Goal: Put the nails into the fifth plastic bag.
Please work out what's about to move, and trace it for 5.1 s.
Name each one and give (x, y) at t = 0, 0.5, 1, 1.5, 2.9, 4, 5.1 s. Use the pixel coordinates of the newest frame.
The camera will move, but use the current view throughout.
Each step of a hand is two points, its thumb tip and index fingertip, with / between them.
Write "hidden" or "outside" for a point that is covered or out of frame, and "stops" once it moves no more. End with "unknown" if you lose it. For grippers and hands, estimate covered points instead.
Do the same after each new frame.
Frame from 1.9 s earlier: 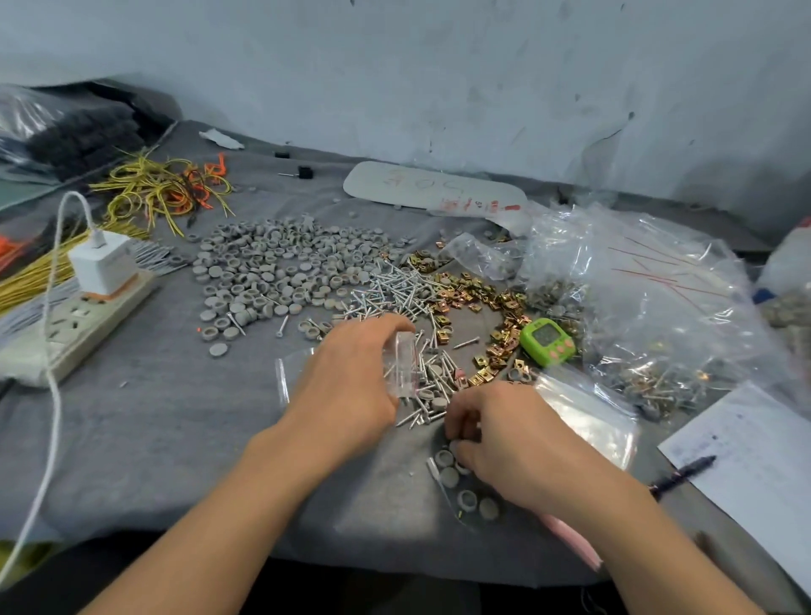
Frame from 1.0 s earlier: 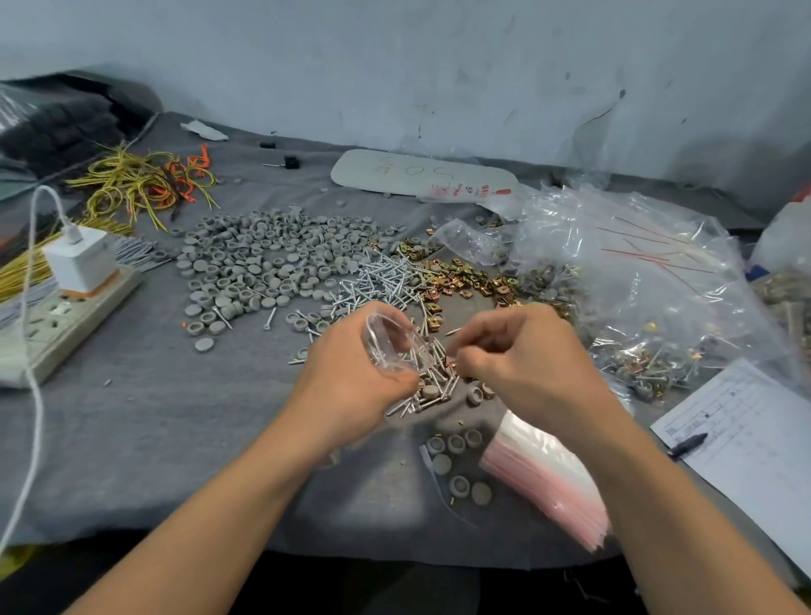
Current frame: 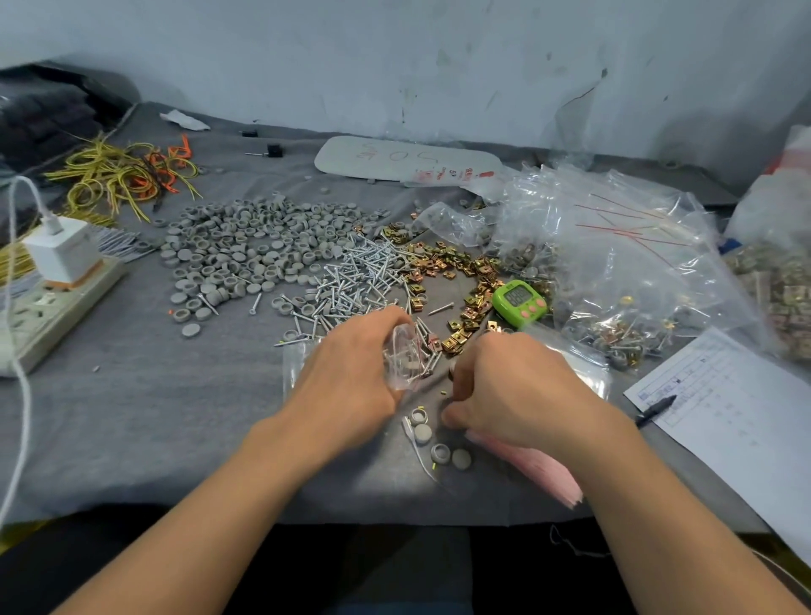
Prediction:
small clear zip bag: (390, 359) (377, 398) (391, 379) (359, 359) (377, 373) (369, 361) (333, 332)
gray round washer: (461, 459) (461, 459) (461, 459) (461, 459) (461, 459) (439, 402) hidden
left hand: (415, 389)/(416, 335) (395, 403)/(403, 363) (431, 400)/(420, 347) (363, 392)/(385, 339) (405, 409)/(411, 338) (378, 392)/(396, 321) (385, 352)/(367, 304)
right hand: (442, 407)/(464, 397) (459, 396)/(480, 394) (385, 351)/(388, 354) (420, 409)/(418, 409) (401, 369)/(390, 356) (441, 397)/(447, 396) (429, 396)/(432, 393)

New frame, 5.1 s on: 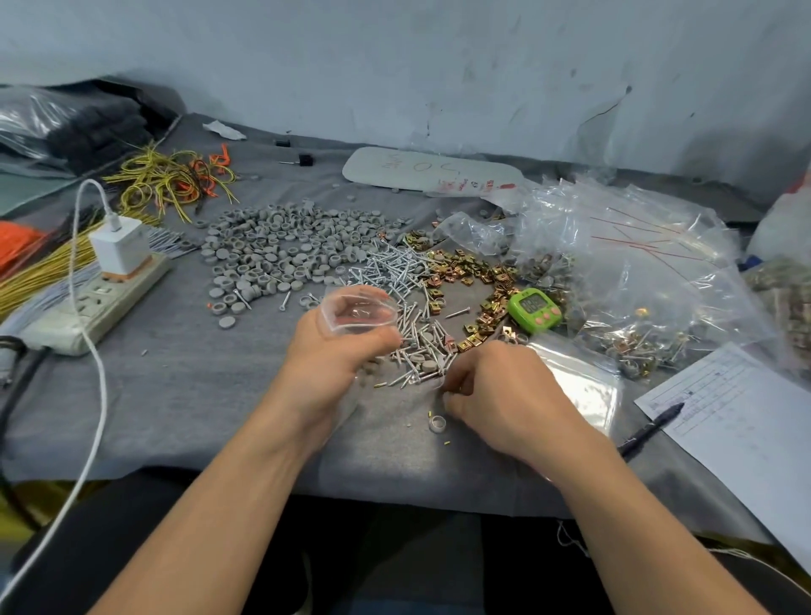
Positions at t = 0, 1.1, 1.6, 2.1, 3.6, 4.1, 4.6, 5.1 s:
small clear zip bag: (357, 327) (330, 332) (333, 352) (330, 349) (345, 341) (351, 324) (330, 306) (339, 318)
silver nails: hidden hidden hidden hidden (403, 311) (365, 317) hidden hidden
left hand: (404, 347)/(390, 303) (354, 305)/(367, 271) (339, 290)/(381, 265) (339, 294)/(385, 260) (364, 370)/(367, 294) (377, 353)/(375, 304) (340, 334)/(348, 292) (346, 346)/(354, 304)
right hand: (443, 393)/(446, 390) (400, 367)/(377, 329) (370, 402)/(367, 392) (360, 361)/(350, 372) (408, 315)/(403, 320) (369, 330)/(365, 319) (407, 306)/(396, 309) (404, 337)/(396, 340)

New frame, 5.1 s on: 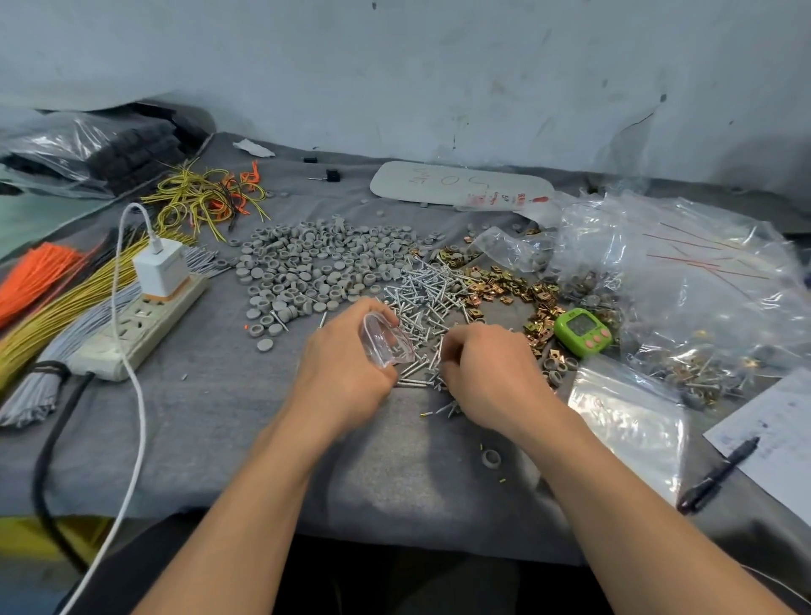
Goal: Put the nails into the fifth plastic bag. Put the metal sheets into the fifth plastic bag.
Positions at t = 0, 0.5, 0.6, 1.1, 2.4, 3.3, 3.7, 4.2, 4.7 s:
left hand: (389, 372)/(399, 328) (400, 380)/(405, 335) (398, 378)/(403, 336) (398, 383)/(405, 340) (395, 375)/(390, 331) (394, 373)/(386, 318) (389, 372)/(385, 318) (388, 369)/(382, 317) (408, 371)/(400, 316)
right hand: (448, 362)/(441, 365) (443, 345)/(432, 347) (428, 344)/(428, 345) (393, 367)/(373, 369) (452, 362)/(423, 359) (436, 350)/(397, 338) (424, 392)/(398, 395) (449, 382)/(420, 380) (390, 335)/(394, 336)

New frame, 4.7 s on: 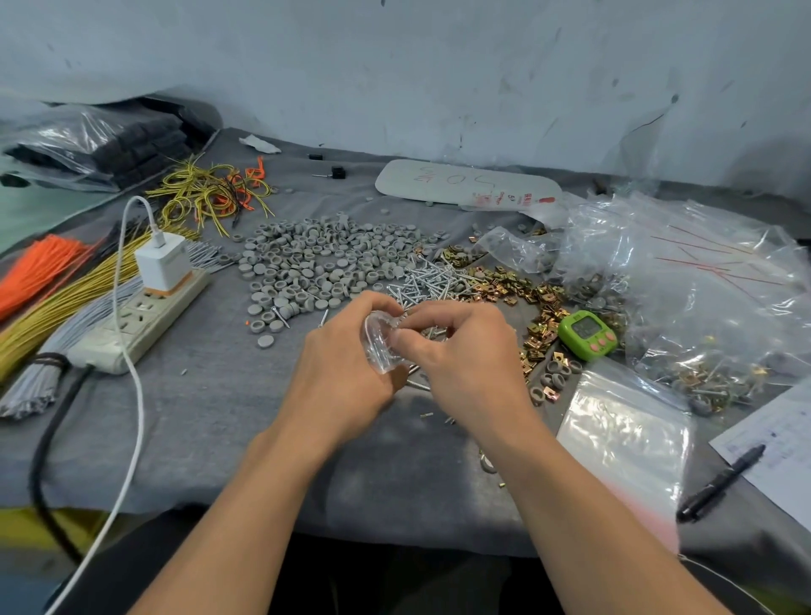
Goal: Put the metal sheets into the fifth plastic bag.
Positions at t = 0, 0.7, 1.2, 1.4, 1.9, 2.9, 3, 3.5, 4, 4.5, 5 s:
small clear zip bag: (380, 344) (374, 343) (383, 346) (383, 347) (387, 360) (381, 347) (386, 346) (386, 357) (372, 341) (270, 281) (267, 294)
left hand: (409, 371)/(401, 315) (385, 372)/(389, 318) (397, 374)/(399, 318) (393, 375)/(397, 318) (392, 382)/(410, 314) (396, 371)/(400, 308) (396, 371)/(399, 307) (398, 381)/(409, 315) (374, 358)/(383, 297) (279, 291)/(234, 222) (275, 316)/(245, 247)
right hand: (390, 334)/(395, 335) (453, 371)/(444, 329) (466, 369)/(450, 367) (459, 346)/(444, 345) (410, 376)/(396, 391) (450, 356)/(439, 363) (436, 341)/(426, 350) (410, 369)/(380, 386) (412, 364)/(361, 353) (301, 297)/(300, 253) (297, 311)/(301, 299)

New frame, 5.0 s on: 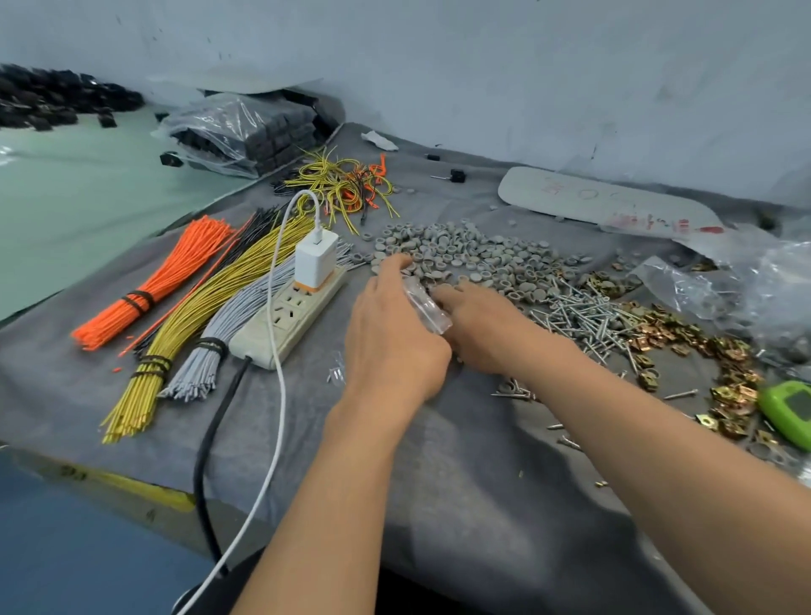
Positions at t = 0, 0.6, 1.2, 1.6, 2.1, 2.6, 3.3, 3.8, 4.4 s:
small clear zip bag: (424, 308) (446, 328) (475, 298) (536, 338) (543, 352) (574, 364) (575, 366) (573, 369) (571, 374)
small brass metal sheets: hidden hidden hidden hidden (671, 376) (644, 358) (615, 377) (621, 404) hidden
left hand: (431, 334)/(408, 255) (467, 325)/(459, 257) (492, 320)/(481, 255) (542, 345)/(549, 300) (539, 375)/(562, 318) (570, 391)/(600, 326) (569, 393)/(598, 327) (565, 397)/(595, 327) (562, 404)/(600, 335)
right hand: (436, 325)/(436, 312) (583, 358)/(611, 346) (699, 398)/(633, 375) (652, 391)/(622, 366) (677, 374)/(666, 360) (635, 368)/(630, 354) (623, 384)/(611, 352) (625, 413)/(622, 382) (643, 437)/(647, 408)

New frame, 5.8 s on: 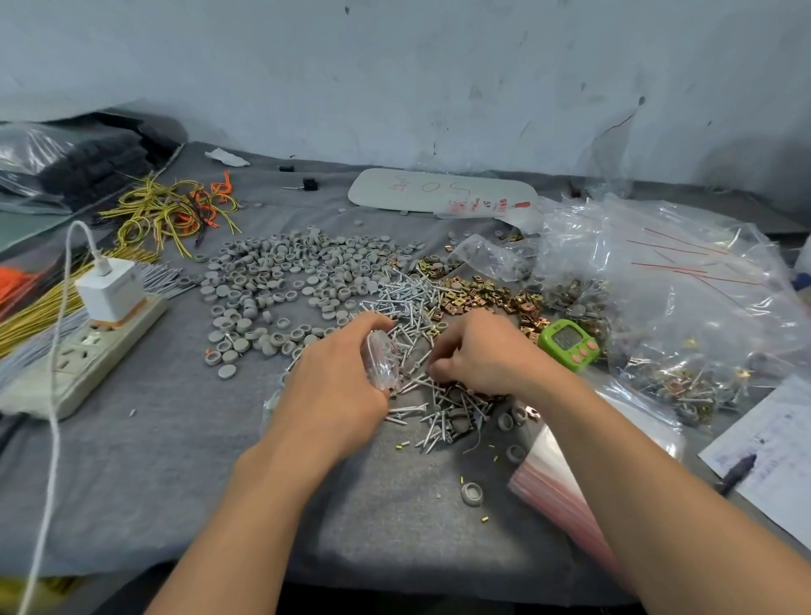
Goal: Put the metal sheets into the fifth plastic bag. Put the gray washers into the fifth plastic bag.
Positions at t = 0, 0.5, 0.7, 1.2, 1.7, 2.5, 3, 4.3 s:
small clear zip bag: (380, 361) (367, 353) (360, 352) (356, 347) (361, 344) (359, 346) (385, 356) (314, 356)
small brass metal sheets: hidden hidden hidden hidden hidden (489, 341) (436, 321) hidden
left hand: (377, 389)/(398, 323) (364, 378)/(383, 317) (358, 381)/(378, 318) (353, 376)/(372, 318) (354, 372)/(376, 314) (356, 374)/(376, 317) (383, 373)/(398, 329) (349, 314)/(340, 293)
right hand: (429, 364)/(427, 368) (473, 327)/(457, 302) (476, 331)/(466, 331) (507, 332)/(475, 333) (498, 328)/(469, 294) (501, 338)/(482, 331) (440, 317)/(431, 334) (393, 422)/(423, 428)

